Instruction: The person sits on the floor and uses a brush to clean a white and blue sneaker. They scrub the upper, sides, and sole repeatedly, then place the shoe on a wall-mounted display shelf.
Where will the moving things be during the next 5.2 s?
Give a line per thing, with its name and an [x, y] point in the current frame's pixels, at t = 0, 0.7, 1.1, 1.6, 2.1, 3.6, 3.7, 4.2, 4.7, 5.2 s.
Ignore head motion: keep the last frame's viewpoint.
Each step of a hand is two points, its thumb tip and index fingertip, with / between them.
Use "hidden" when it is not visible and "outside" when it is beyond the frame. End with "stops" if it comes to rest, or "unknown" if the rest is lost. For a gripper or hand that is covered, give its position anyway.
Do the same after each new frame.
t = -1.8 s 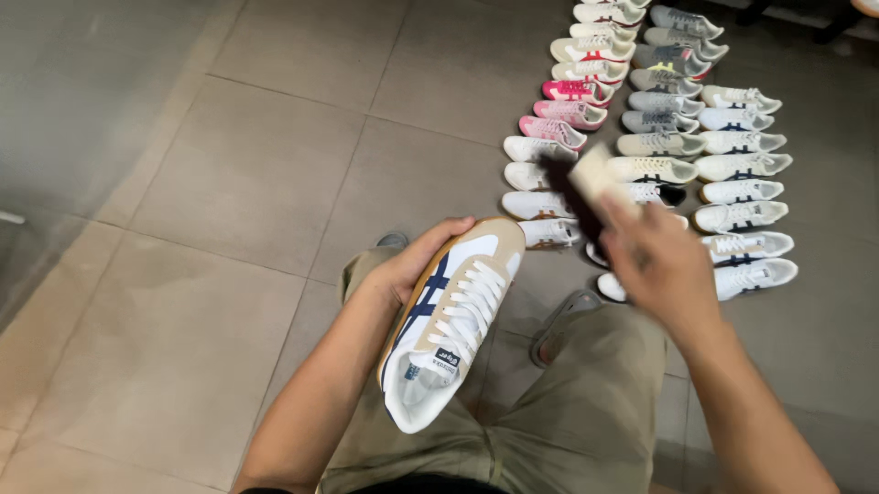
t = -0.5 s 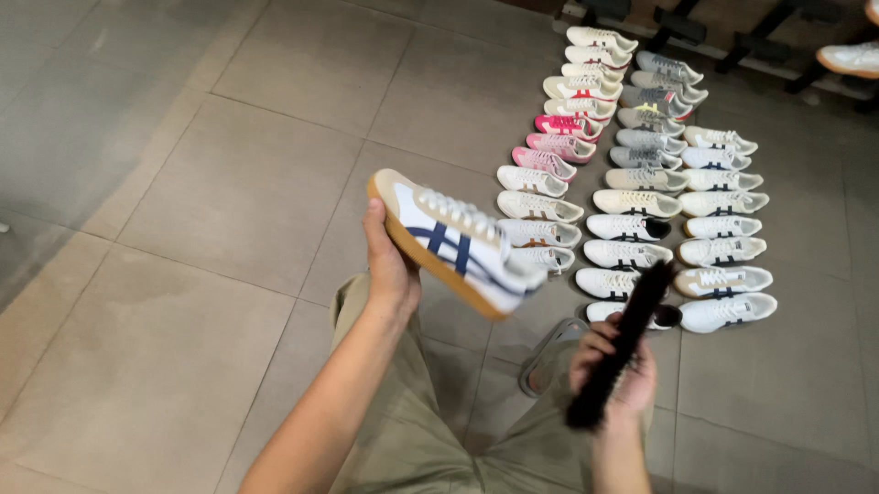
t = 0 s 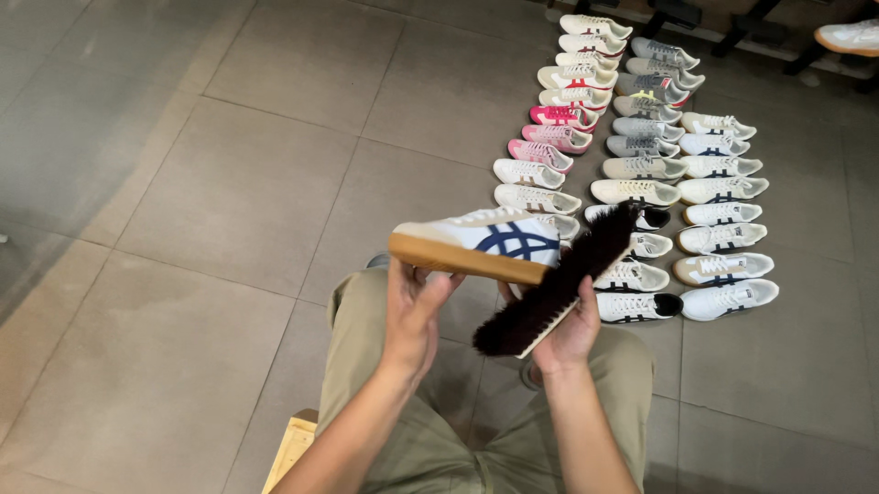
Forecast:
white sneaker with navy stripes and gum sole: [481, 247] [483, 294] [510, 270] [490, 271] [464, 279] [420, 241] [418, 229] [416, 222] [434, 230] [457, 285]
wooden brush with dark bristles: [559, 284] [500, 328] [501, 319] [554, 279] [527, 348] [493, 328] [489, 372] [495, 351] [504, 260] [532, 211]
left hand: [452, 286]/[422, 237] [454, 341]/[439, 261] [483, 323]/[456, 284] [486, 342]/[468, 333] [468, 346]/[470, 332] [422, 310]/[418, 307] [425, 304]/[419, 302] [428, 299]/[424, 301] [447, 311]/[446, 304] [466, 357]/[450, 362]
right hand: [596, 277]/[560, 272] [514, 290]/[486, 298] [511, 270]/[495, 286] [585, 303]/[594, 256] [550, 361]/[564, 311] [510, 349]/[523, 288] [508, 402]/[522, 335] [513, 375]/[517, 315] [514, 292]/[535, 237] [550, 227]/[576, 172]

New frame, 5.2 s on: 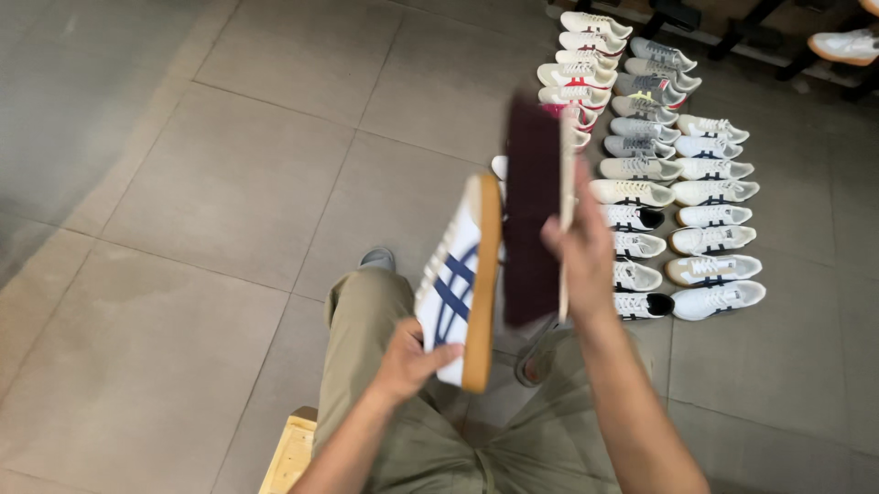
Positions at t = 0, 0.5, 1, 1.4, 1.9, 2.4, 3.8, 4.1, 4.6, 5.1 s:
white sneaker with navy stripes and gum sole: [460, 281] [474, 298] [468, 283] [454, 274] [455, 246] [481, 226] [472, 292] [445, 228] [456, 251] [490, 309]
wooden brush with dark bristles: [538, 209] [544, 188] [576, 225] [572, 251] [495, 345] [526, 347] [548, 226] [507, 326] [530, 268] [576, 177]
left hand: [468, 354]/[452, 358] [465, 349]/[462, 342] [431, 299]/[445, 309] [405, 293]/[440, 294] [403, 288]/[433, 277] [464, 323]/[441, 327] [463, 364]/[471, 344] [446, 310]/[448, 298] [459, 326]/[458, 319] [467, 368]/[471, 362]
right hand: [557, 225]/[584, 171] [553, 203]/[576, 152] [587, 251]/[588, 206] [594, 279]/[597, 237] [546, 401]/[526, 380] [535, 403]/[572, 339] [552, 252]/[595, 184] [515, 355]/[542, 292] [534, 300]/[568, 234] [584, 207]/[610, 137]

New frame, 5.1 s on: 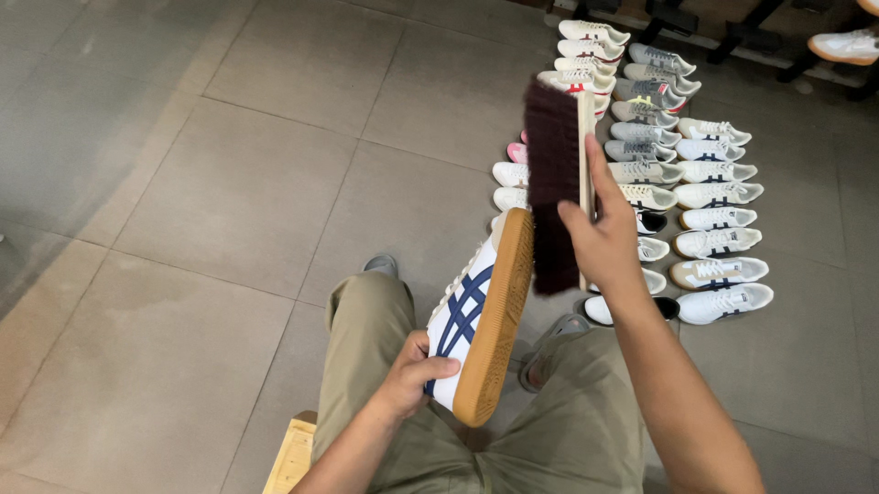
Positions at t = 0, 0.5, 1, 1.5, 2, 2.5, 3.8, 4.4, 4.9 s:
white sneaker with navy stripes and gum sole: [481, 316] [461, 298] [448, 280] [446, 249] [460, 253] [482, 246] [449, 229] [432, 218] [419, 222]
wooden brush with dark bristles: [560, 185] [568, 232] [500, 274] [457, 349] [475, 363] [488, 332] [461, 410] [526, 308] [521, 310]
left hand: [458, 375]/[463, 369] [422, 324]/[435, 323] [415, 299]/[424, 300] [413, 305]/[421, 296] [417, 336]/[415, 336] [427, 352]/[430, 333] [439, 267]/[421, 291] [386, 233]/[422, 217] [387, 260]/[416, 254]
right hand: [569, 214]/[592, 145] [573, 260]/[581, 203] [518, 351]/[517, 310] [509, 415]/[470, 398] [532, 408]/[491, 404] [495, 369]/[546, 358] [535, 440]/[466, 436] [525, 348]/[564, 312] [538, 350]/[554, 334]

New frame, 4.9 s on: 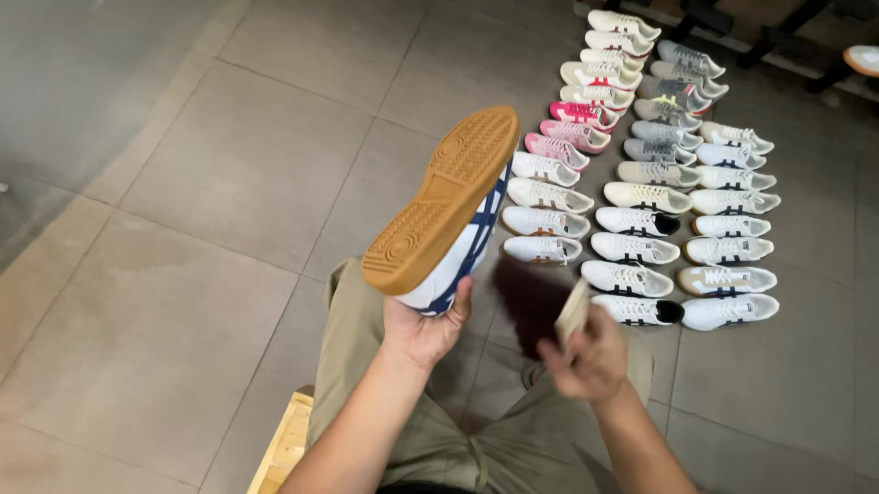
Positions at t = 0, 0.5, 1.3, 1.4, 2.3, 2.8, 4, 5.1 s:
white sneaker with navy stripes and gum sole: [445, 213] [448, 227] [485, 253] [491, 256] [506, 270] [495, 237] [448, 232] [470, 281]
wooden brush with dark bristles: [541, 310] [527, 306] [651, 226] [589, 312] [612, 257] [538, 320] [488, 361] [570, 288]
left hand: [409, 249]/[440, 246] [420, 266]/[430, 272] [428, 303]/[464, 291] [439, 295]/[474, 293] [484, 353]/[482, 350] [469, 310]/[473, 317] [419, 271]/[421, 284] [416, 298]/[440, 309]
right hand: [553, 351]/[576, 337] [575, 316]/[582, 282] [654, 263]/[687, 212] [612, 374]/[634, 343] [642, 281]/[680, 216] [548, 346]/[581, 301] [512, 434]/[505, 397] [593, 327]/[596, 309]

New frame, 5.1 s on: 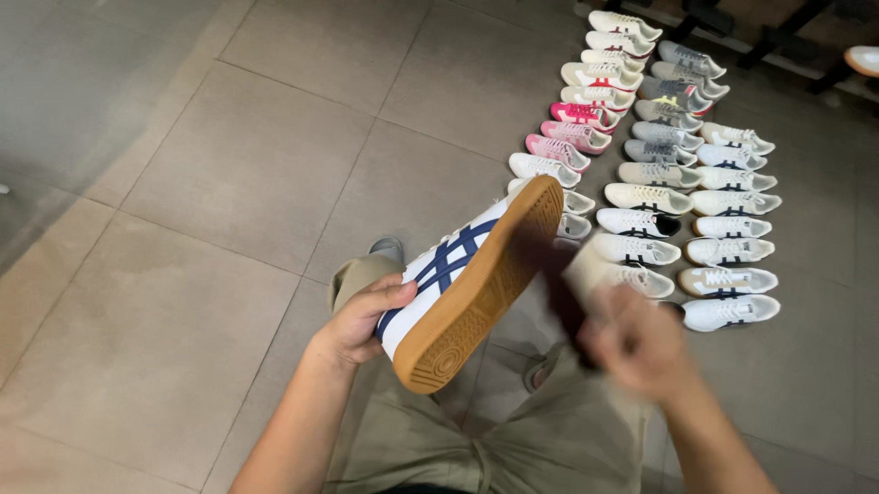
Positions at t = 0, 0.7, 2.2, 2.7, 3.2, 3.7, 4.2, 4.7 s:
white sneaker with navy stripes and gum sole: [470, 279] [477, 274] [489, 251] [478, 250] [475, 266] [488, 310] [482, 295] [465, 275]
wooden brush with dark bristles: [570, 285] [562, 277] [625, 213] [628, 254] [616, 294] [597, 315] [682, 245] [622, 276]
left hand: [416, 295]/[440, 306] [436, 288]/[445, 302] [463, 294]/[455, 309] [436, 286]/[431, 296] [417, 281]/[467, 291] [450, 333]/[451, 334] [431, 324]/[436, 324] [404, 294]/[430, 297]
right hand: [593, 325]/[595, 307] [566, 315]/[586, 284] [615, 268]/[665, 216] [622, 300]/[651, 255] [631, 332]/[649, 278] [628, 350]/[628, 298] [656, 310]/[723, 260] [622, 330]/[656, 281]

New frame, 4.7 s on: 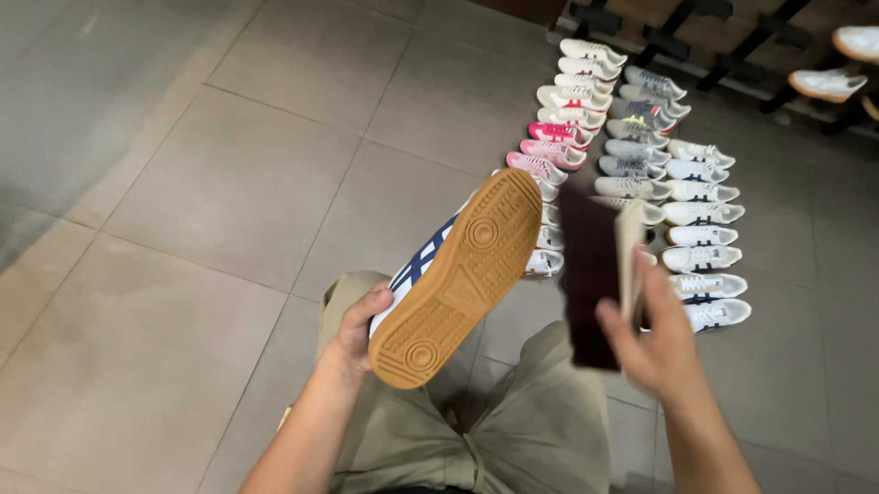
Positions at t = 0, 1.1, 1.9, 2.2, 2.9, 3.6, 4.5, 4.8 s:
white sneaker with navy stripes and gum sole: [456, 277] [450, 255] [435, 240] [433, 242] [433, 233] [486, 269] [490, 294] [498, 288]
wooden brush with dark bristles: [602, 274] [593, 269] [434, 435] [540, 359] [508, 355] [524, 348] [609, 301] [523, 307]
left hand: [399, 297]/[423, 300] [408, 302]/[435, 300] [402, 280]/[421, 269] [393, 263]/[431, 260] [452, 280]/[431, 312] [470, 333]/[433, 344] [459, 360]/[418, 357] [463, 362]/[436, 361]
right hand: [604, 325]/[632, 277] [583, 322]/[622, 273] [500, 452]/[470, 430] [557, 406]/[569, 363] [541, 391]/[547, 357] [561, 396]/[563, 353] [623, 336]/[643, 292] [571, 349]/[565, 319]

